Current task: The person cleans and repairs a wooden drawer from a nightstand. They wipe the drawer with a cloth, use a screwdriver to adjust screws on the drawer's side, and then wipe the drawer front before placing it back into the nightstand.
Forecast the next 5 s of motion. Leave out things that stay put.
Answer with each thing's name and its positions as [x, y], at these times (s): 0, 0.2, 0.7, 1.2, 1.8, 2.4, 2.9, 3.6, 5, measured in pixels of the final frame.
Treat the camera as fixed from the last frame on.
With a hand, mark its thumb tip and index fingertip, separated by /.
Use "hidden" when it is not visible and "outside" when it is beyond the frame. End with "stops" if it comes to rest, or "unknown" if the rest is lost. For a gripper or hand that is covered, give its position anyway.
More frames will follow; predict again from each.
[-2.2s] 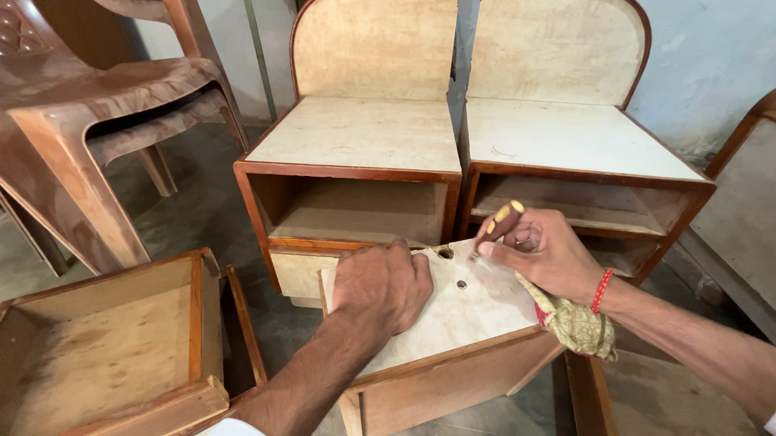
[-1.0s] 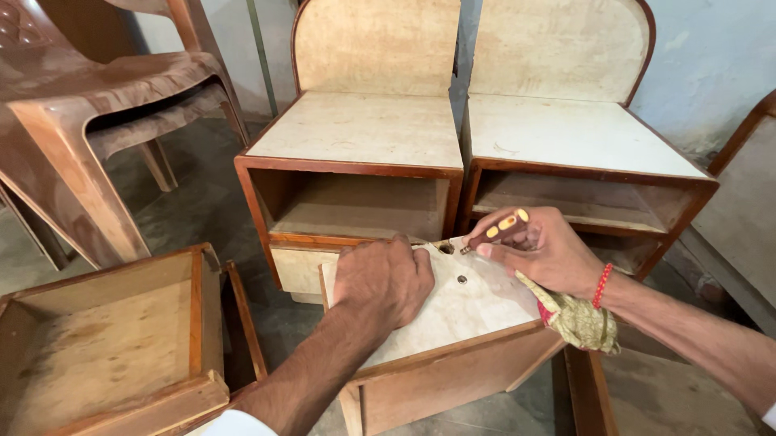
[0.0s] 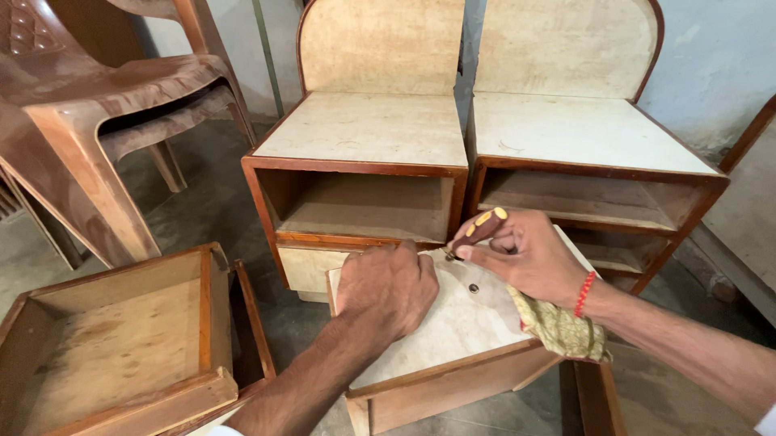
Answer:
brown and yellow screwdriver: [479, 228] [474, 226] [480, 227] [478, 229] [487, 232] [491, 231] [488, 244] [486, 224] [487, 240]
right hand: [463, 252]/[456, 246] [464, 250]/[457, 242] [467, 255]/[462, 251] [465, 253]/[459, 250] [473, 256]/[469, 250] [474, 256]/[467, 252] [471, 265]/[466, 253] [470, 243]/[473, 244] [455, 252]/[452, 252]

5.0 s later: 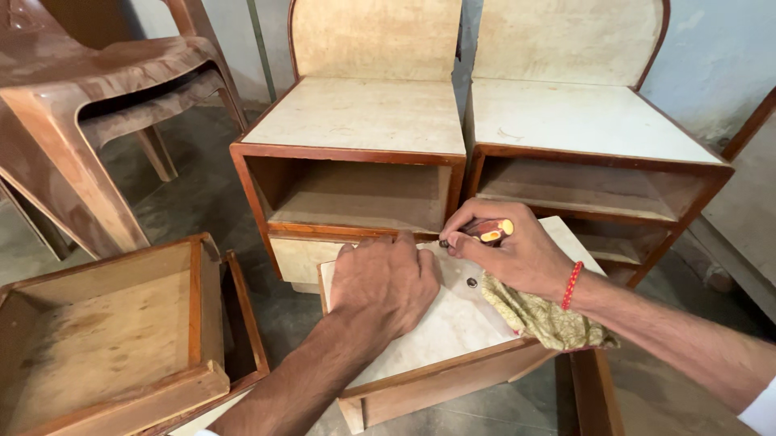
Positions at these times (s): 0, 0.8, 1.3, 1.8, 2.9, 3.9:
brown and yellow screwdriver: [487, 231] [525, 113] [522, 126] [529, 59] stops
yellow-green patterned cloth: [546, 317] [546, 317] [546, 317] [576, 230] [448, 265] [451, 276]
wooden drawer with white front: [451, 338] [457, 319] [451, 316] [443, 312] [455, 302] [452, 302]
left hand: [423, 260]/[403, 269] [430, 234]/[405, 255] [419, 229]/[400, 251] [395, 237]/[386, 231] [325, 203]/[359, 235] [321, 202]/[356, 236]
right hand: [453, 243]/[449, 243] [518, 121]/[513, 104] [515, 122]/[526, 100] [487, 258]/[492, 210] [357, 302]/[369, 242] [347, 306]/[356, 254]

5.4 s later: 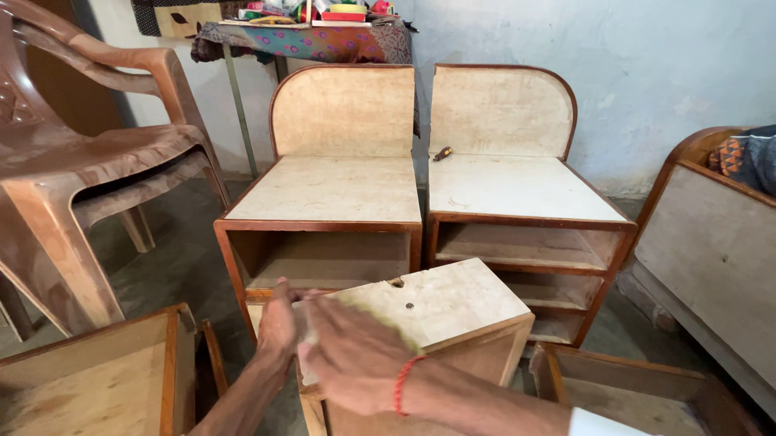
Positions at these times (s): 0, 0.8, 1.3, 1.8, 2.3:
yellow-green patterned cloth: [383, 322] hidden hidden [367, 257] [429, 289]
wooden drawer with white front: [415, 348] [406, 365] [362, 367] [348, 362] [366, 359]
left hand: [283, 278]/[321, 299] [285, 296]/[323, 303] [271, 252]/[292, 273] [323, 216]/[321, 242] [303, 286]/[290, 308]
right hand: [307, 347]/[320, 298] [360, 324]/[381, 281] [373, 296]/[387, 265] [350, 278]/[371, 234] [446, 300]/[406, 242]

